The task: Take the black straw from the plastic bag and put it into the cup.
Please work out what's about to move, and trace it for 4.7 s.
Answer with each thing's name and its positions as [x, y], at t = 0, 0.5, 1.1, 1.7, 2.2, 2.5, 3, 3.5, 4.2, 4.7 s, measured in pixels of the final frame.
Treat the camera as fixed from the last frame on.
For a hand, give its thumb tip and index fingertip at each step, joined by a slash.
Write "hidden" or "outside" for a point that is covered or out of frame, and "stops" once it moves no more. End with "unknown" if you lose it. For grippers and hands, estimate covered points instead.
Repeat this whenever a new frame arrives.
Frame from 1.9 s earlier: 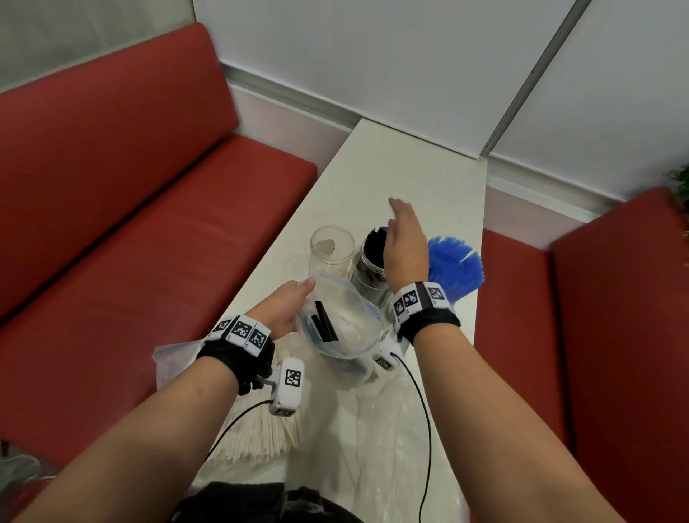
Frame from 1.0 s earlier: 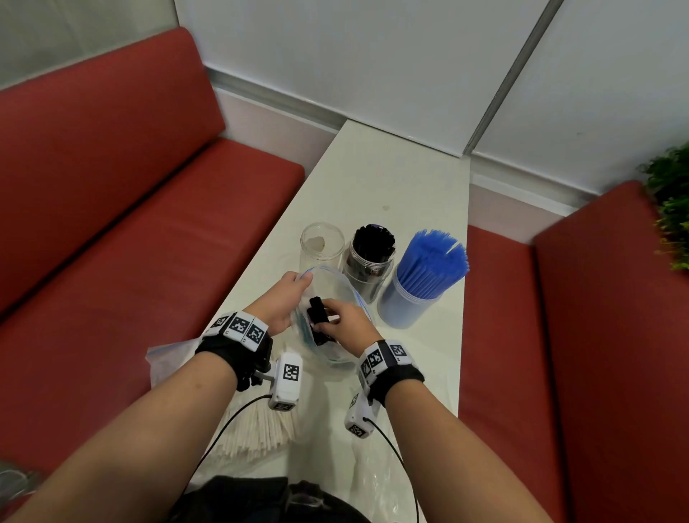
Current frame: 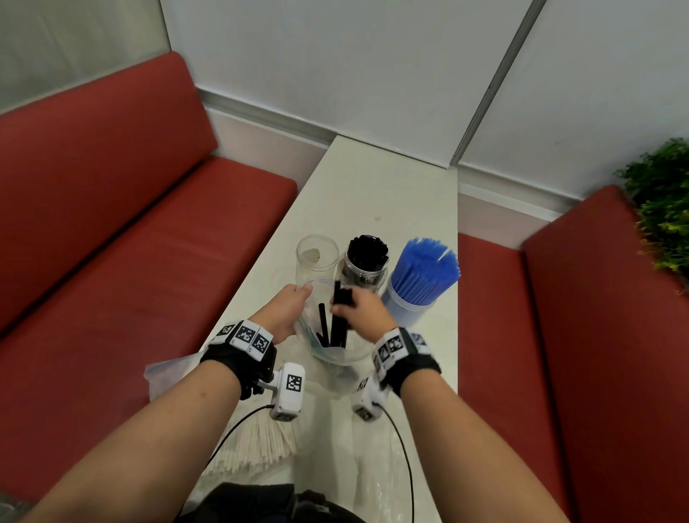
bunch of black straws: [340, 315] [387, 223] [391, 215] [379, 230] hidden hidden hidden hidden hidden hidden
bunch of black straws: [323, 327] [323, 327] [323, 327] [323, 327] [323, 327] [323, 327] [321, 339] [338, 324] [345, 318] [390, 219]
left hand: [310, 283]/[312, 294] [306, 282]/[309, 294] [304, 284]/[308, 296] [307, 285]/[312, 297] [303, 284]/[306, 296] [307, 284]/[308, 296] [299, 316]/[310, 288] [307, 303]/[311, 286] stops
right hand: [334, 307]/[333, 300] [393, 207]/[393, 201] [399, 197]/[400, 191] [373, 239]/[377, 225] [361, 247]/[378, 216] [357, 258]/[365, 234] [330, 356]/[324, 341] [329, 326]/[327, 314] [335, 312]/[333, 311] [385, 214]/[383, 209]

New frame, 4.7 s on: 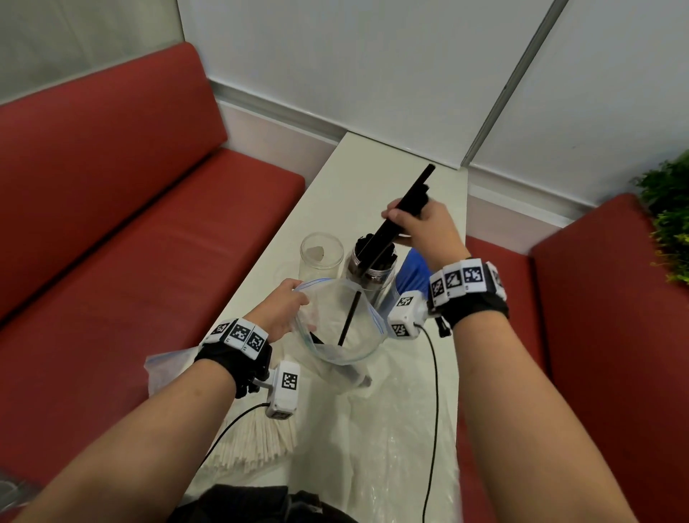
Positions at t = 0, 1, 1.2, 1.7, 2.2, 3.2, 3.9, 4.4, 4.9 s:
bunch of black straws: [396, 221] [407, 212] [405, 214] [406, 216] [413, 217] [404, 219] [385, 226] hidden hidden
bunch of black straws: [336, 361] [336, 361] [336, 361] [336, 361] [336, 361] [336, 361] [336, 361] [336, 361] [328, 326]
left hand: [306, 301]/[310, 291] [304, 303]/[309, 294] [305, 303]/[309, 294] [322, 321]/[300, 307] [346, 280]/[372, 268] [345, 288]/[371, 266] [343, 288]/[371, 266] [302, 279]/[283, 271] [306, 328]/[313, 318]
right hand: [392, 216]/[390, 211] [404, 202]/[403, 198] [400, 206]/[399, 201] [402, 213]/[400, 207] [410, 209]/[408, 205] [395, 220]/[395, 214] [373, 242]/[376, 232] [360, 263]/[352, 243] [321, 348]/[346, 322]

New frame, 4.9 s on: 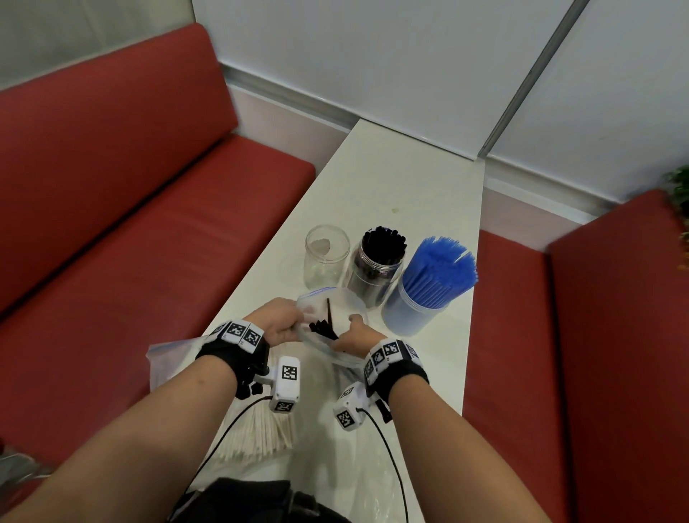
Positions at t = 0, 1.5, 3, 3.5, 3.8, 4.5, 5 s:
clear zip bag for black straws: [333, 329] hidden [367, 328] [367, 328] [367, 328] [356, 343] [382, 267]
bunch of black straws: [325, 329] [387, 230] [425, 195] [400, 207] hidden hidden hidden
left hand: [308, 324]/[316, 314] [327, 244]/[360, 263] [368, 255]/[369, 242] [373, 252]/[367, 241] [367, 254]/[368, 245] [355, 307]/[339, 307] [342, 201]/[349, 210]
right hand: [323, 345]/[350, 319] [383, 176]/[386, 190] [400, 213]/[402, 214] [381, 207]/[402, 187] [363, 234]/[375, 217] [369, 309]/[379, 308] [445, 280]/[426, 298]

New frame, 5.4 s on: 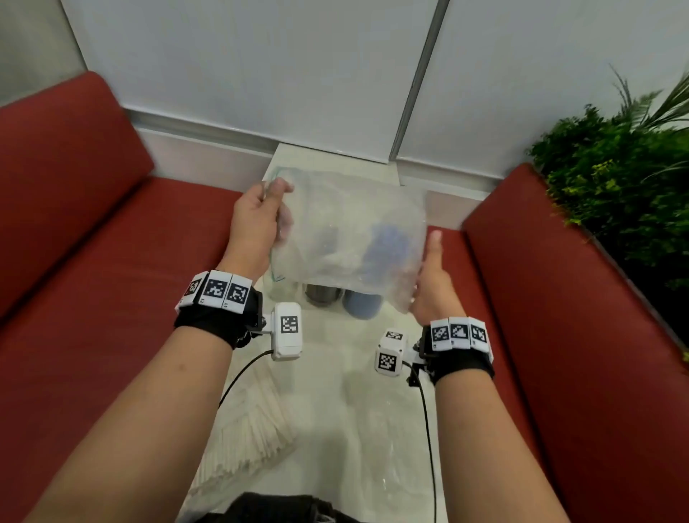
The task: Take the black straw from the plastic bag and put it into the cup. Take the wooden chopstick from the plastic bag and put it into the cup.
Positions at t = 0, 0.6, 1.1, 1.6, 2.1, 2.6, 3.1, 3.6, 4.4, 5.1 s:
clear zip bag for black straws: [349, 235] [390, 249] [397, 237] [426, 299] [442, 282] [426, 321] [423, 328] [429, 317] [400, 399] [364, 434]
zip bag of wooden chopsticks: [245, 429] [245, 429] [245, 429] [245, 429] [245, 429] [245, 429] [245, 429] [245, 429] [245, 429] [228, 410]
left hand: [280, 182]/[292, 192] [334, 200]/[328, 230] [398, 170]/[392, 168] [382, 200]/[360, 226] [392, 265]/[390, 256] [333, 276]/[361, 279] [412, 277]/[428, 282] [399, 309]/[395, 305] [345, 380]/[350, 375] [170, 376]/[158, 397]
right hand: [430, 231]/[399, 259] [456, 247]/[457, 272] [411, 237]/[408, 243] [449, 239]/[450, 262] [466, 250]/[458, 247] [477, 310]/[474, 312] [396, 317]/[391, 300] [431, 305]/[428, 317] [359, 428]/[375, 381] [300, 364]/[296, 351]

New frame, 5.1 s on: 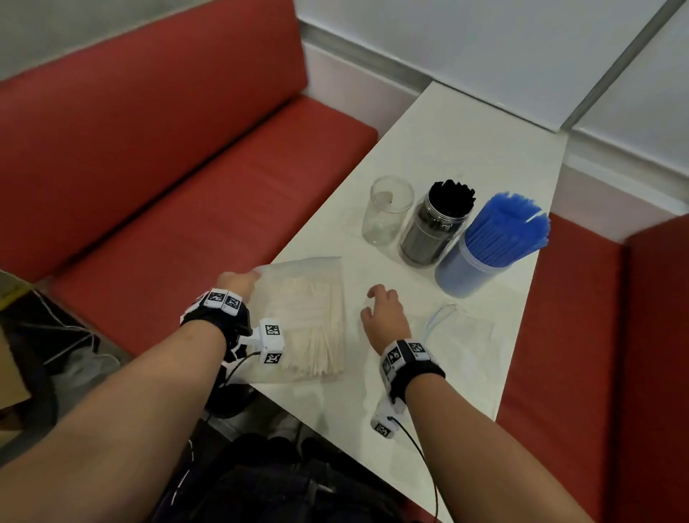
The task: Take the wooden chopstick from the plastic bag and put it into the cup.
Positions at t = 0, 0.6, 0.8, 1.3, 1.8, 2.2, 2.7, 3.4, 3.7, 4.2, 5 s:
zip bag of wooden chopsticks: [296, 320] [333, 289] [353, 267] [371, 265] [357, 264] [351, 293] [329, 290] [340, 299] [333, 296] [345, 305] [345, 305]
bunch of wooden chopsticks: hidden hidden hidden hidden hidden hidden [340, 300] [364, 289] [377, 283] [392, 173] [423, 185]
left hand: [261, 271]/[248, 283] [315, 214]/[329, 215] [366, 190]/[338, 218] [346, 210]/[357, 216] [360, 218]/[345, 229] [351, 275]/[359, 266] [315, 275]/[321, 262] [358, 323]/[388, 291] [385, 293]/[372, 298] [435, 183]/[410, 199] [403, 197]/[404, 232]
right hand: [369, 309]/[370, 296] [361, 264]/[358, 269] [372, 241]/[374, 247] [424, 246]/[426, 251] [391, 228]/[389, 215] [341, 295]/[351, 286] [359, 313]/[360, 309] [377, 306]/[383, 296] [400, 278]/[402, 281] [421, 256]/[394, 265] [449, 79]/[455, 126]

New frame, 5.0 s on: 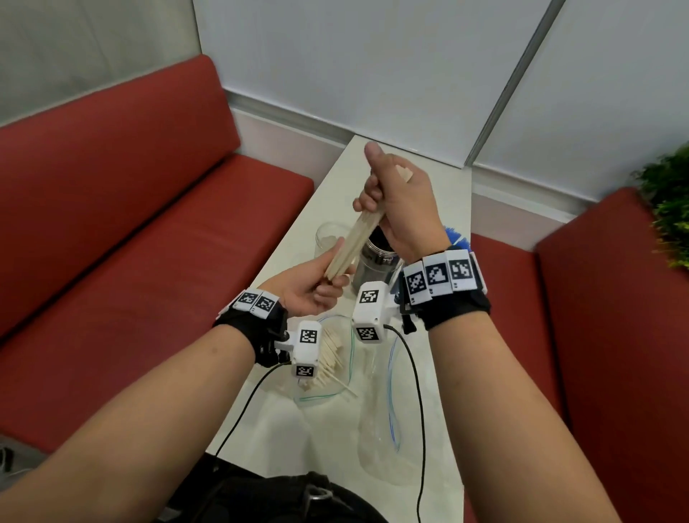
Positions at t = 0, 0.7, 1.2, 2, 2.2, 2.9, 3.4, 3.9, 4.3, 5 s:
bunch of wooden chopsticks: [361, 232] [340, 241] [347, 221] [327, 240] stops
bunch of wooden chopsticks: hidden hidden hidden hidden [337, 351] [357, 271] [374, 246] [378, 257] [381, 235] [353, 251]
left hand: [346, 242]/[352, 272] [321, 264]/[334, 278] [337, 354]/[336, 350] [332, 349]/[328, 346] [334, 340]/[341, 339] [387, 258]/[380, 265] [409, 243]/[389, 249] [400, 289]/[375, 288] [356, 252]/[373, 268] [356, 277]/[356, 285]
right hand: [366, 149]/[377, 184] [335, 230]/[336, 232] [340, 219]/[339, 223] [351, 232]/[345, 225] [357, 265]/[349, 263] [382, 307]/[371, 314] [364, 287]/[344, 288] [376, 193]/[370, 212] [373, 163]/[393, 188] [337, 212]/[350, 217]

